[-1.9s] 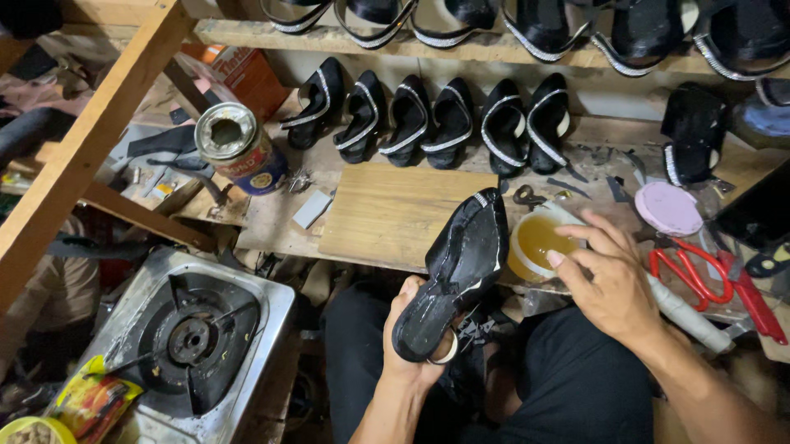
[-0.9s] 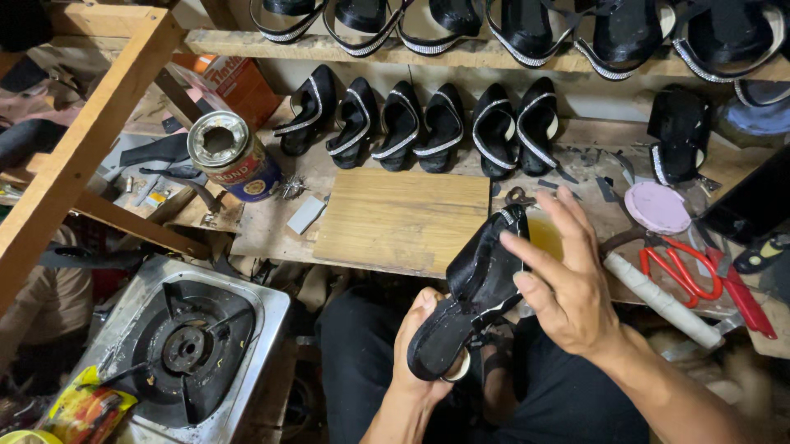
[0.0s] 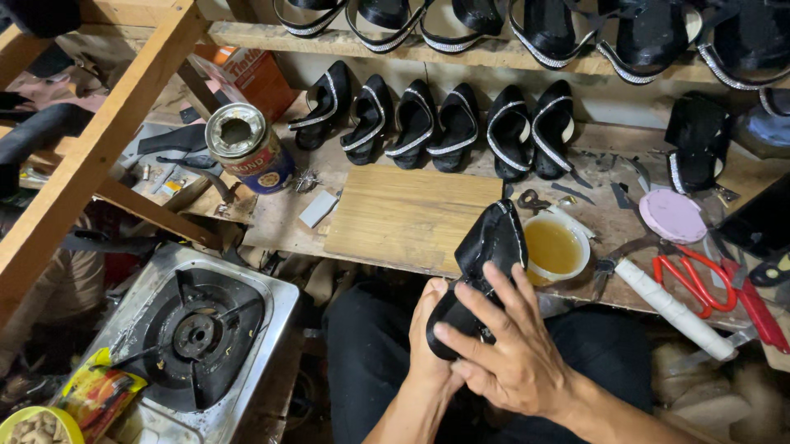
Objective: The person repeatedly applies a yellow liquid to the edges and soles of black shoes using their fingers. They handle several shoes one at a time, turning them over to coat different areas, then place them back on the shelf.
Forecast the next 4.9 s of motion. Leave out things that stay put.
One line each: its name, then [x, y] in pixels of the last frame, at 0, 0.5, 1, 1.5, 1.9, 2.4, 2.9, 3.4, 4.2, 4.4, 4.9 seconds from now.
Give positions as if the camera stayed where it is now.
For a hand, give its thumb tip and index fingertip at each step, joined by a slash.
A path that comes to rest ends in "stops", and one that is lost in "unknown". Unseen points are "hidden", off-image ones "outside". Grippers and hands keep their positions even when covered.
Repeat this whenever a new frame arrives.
black slingback shoe with rhinestone strap: [476, 274] [471, 277] [474, 284] [501, 255] [623, 155] [639, 147] [639, 136] stops
left hand: [439, 287]/[448, 294] [428, 287]/[443, 294] [430, 294]/[442, 305] [484, 292]/[491, 294] [481, 314]/[496, 306] [486, 356]/[485, 355] [495, 368]/[486, 359] [498, 369]/[488, 362] outside outside outside
right hand: [459, 364]/[443, 331] [471, 342]/[456, 314] [538, 319]/[524, 290] [562, 340]/[550, 271] [668, 226]/[691, 172] [666, 172]/[687, 135] [677, 136]/[700, 110] [688, 143]/[710, 119] [701, 344]/[712, 316] outside/[698, 431] outside

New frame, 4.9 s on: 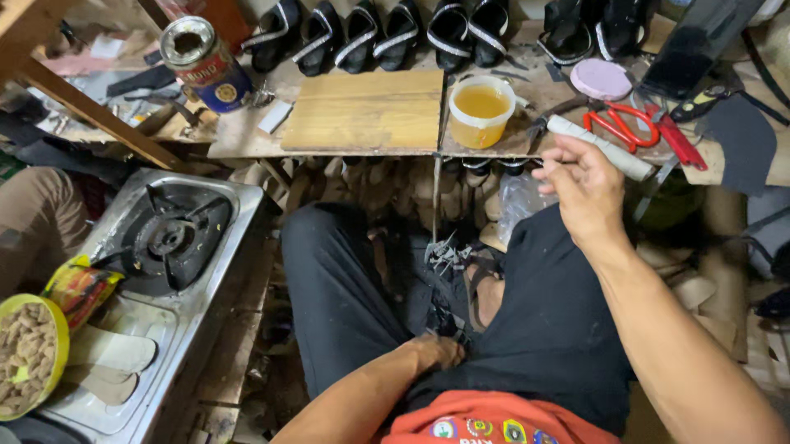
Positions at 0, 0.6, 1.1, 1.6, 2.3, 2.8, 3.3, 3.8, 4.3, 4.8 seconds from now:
black slingback shoe with rhinestone strap: [488, 27] [488, 27] [488, 27] [489, 8] [410, 97] [435, 151] [395, 183] [408, 194] [427, 187] [428, 187]
left hand: [464, 363]/[463, 362] [455, 347]/[458, 344] [440, 296]/[446, 296] [426, 172]/[434, 170] outside outside outside outside outside outside
right hand: [539, 145]/[546, 116] [500, 89]/[506, 61] outside outside outside outside outside outside outside outside

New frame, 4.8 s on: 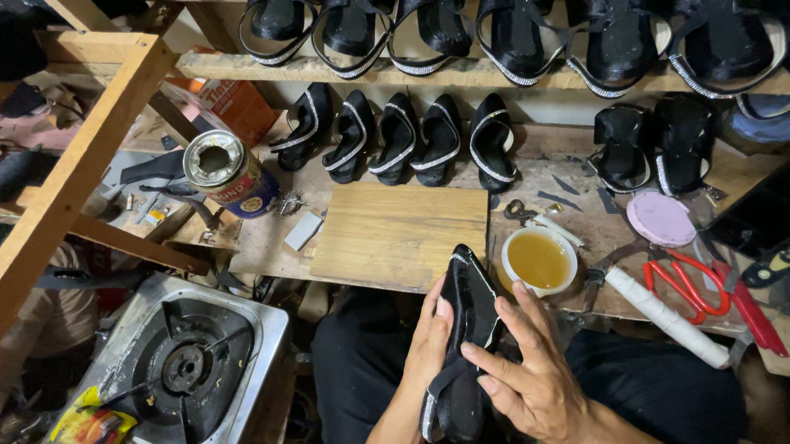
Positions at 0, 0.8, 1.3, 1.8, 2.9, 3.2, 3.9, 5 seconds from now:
black slingback shoe with rhinestone strap: [467, 339] [468, 340] [449, 343] [451, 339] [477, 354] [476, 358] [454, 325] [495, 341]
left hand: [442, 301]/[453, 276] [444, 304]/[453, 279] [433, 327]/[420, 282] [425, 295]/[450, 277] [461, 314]/[481, 291] [461, 325]/[477, 297] [428, 288]/[448, 264] [472, 316]/[499, 283]
right hand: [483, 379]/[469, 349] [484, 383]/[467, 356] [526, 291]/[530, 268] [541, 289]/[551, 303] [503, 348]/[486, 321] [511, 332]/[492, 309] [537, 281]/[549, 272] [518, 355]/[496, 328]

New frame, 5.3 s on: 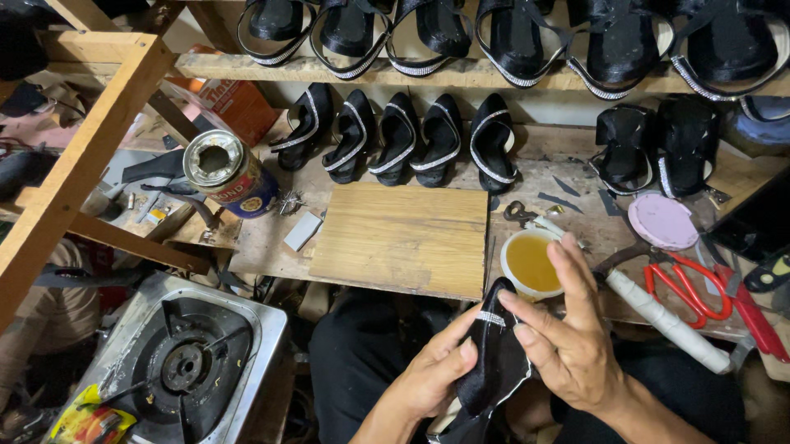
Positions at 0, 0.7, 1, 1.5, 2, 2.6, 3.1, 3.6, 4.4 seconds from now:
black slingback shoe with rhinestone strap: [489, 361] [488, 361] [485, 353] [481, 346] [441, 317] [445, 339] [459, 330] [462, 336] [468, 337]
left hand: [469, 346]/[496, 306] [472, 344]/[493, 305] [462, 330]/[495, 299] [454, 310]/[487, 289] [389, 295]/[424, 271] [405, 291]/[449, 295] [421, 278]/[467, 290] [428, 286]/[463, 291] [442, 290]/[463, 273]
right hand: [524, 327]/[506, 296] [520, 320]/[508, 285] [508, 351]/[489, 324] [506, 366]/[488, 340] [511, 367]/[499, 305] [522, 296]/[538, 268] [503, 384]/[483, 339] [478, 406]/[460, 374] [485, 392]/[470, 367]

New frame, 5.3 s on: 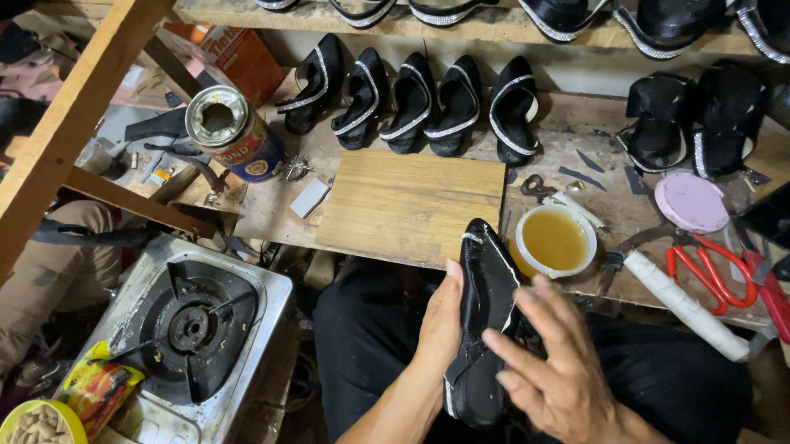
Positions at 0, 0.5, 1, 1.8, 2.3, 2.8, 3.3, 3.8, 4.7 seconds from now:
black slingback shoe with rhinestone strap: [484, 321] [465, 283] [467, 318] [457, 309] [471, 320] [449, 323] [459, 332] [479, 339] [483, 343]
left hand: [451, 265]/[492, 270] [405, 259]/[444, 232] [417, 256]/[496, 274] [430, 268]/[461, 262] [451, 279]/[472, 272] [416, 282]/[453, 278] [435, 294]/[466, 286] [458, 307]/[484, 294] [466, 310]/[494, 294]
right hand: [505, 368]/[491, 333] [522, 354]/[513, 285] [544, 280]/[517, 223] [560, 286]/[543, 284] [491, 338]/[478, 282] [532, 275]/[547, 235] [568, 282]/[553, 281] [509, 336]/[502, 285] [522, 312]/[513, 276]

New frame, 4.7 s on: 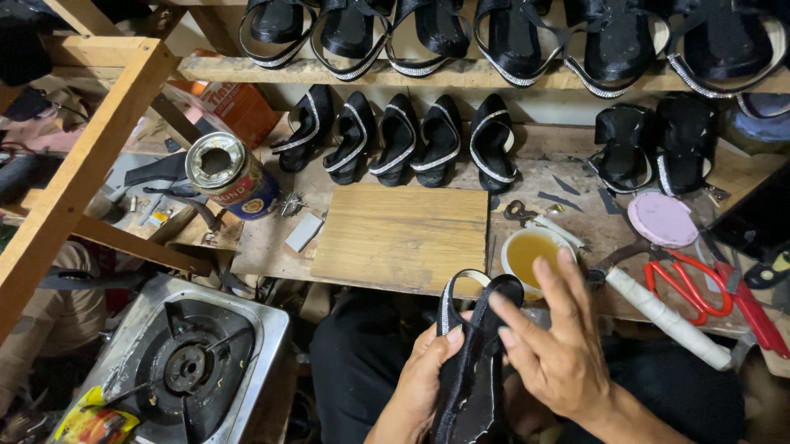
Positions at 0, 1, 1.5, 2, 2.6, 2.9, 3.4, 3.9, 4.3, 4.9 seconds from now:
black slingback shoe with rhinestone strap: [475, 361] [442, 353] [459, 357] [458, 357] [464, 366] [461, 362] [462, 363] [454, 354] [464, 333] [460, 334]
left hand: [458, 331]/[483, 316] [416, 311]/[461, 326] [436, 319]/[478, 329] [437, 316]/[472, 315] [445, 329]/[475, 328] [438, 326]/[473, 331] [433, 322]/[476, 330] [422, 318]/[450, 301] [440, 303]/[454, 273] [441, 309]/[455, 279]
right hand: [506, 330]/[496, 298] [542, 289]/[553, 285] [514, 317]/[501, 281] [515, 341]/[498, 313] [525, 320]/[515, 291] [518, 335]/[507, 305] [502, 358]/[493, 332] [528, 301]/[541, 271] [496, 386]/[476, 335] [478, 367]/[457, 335]

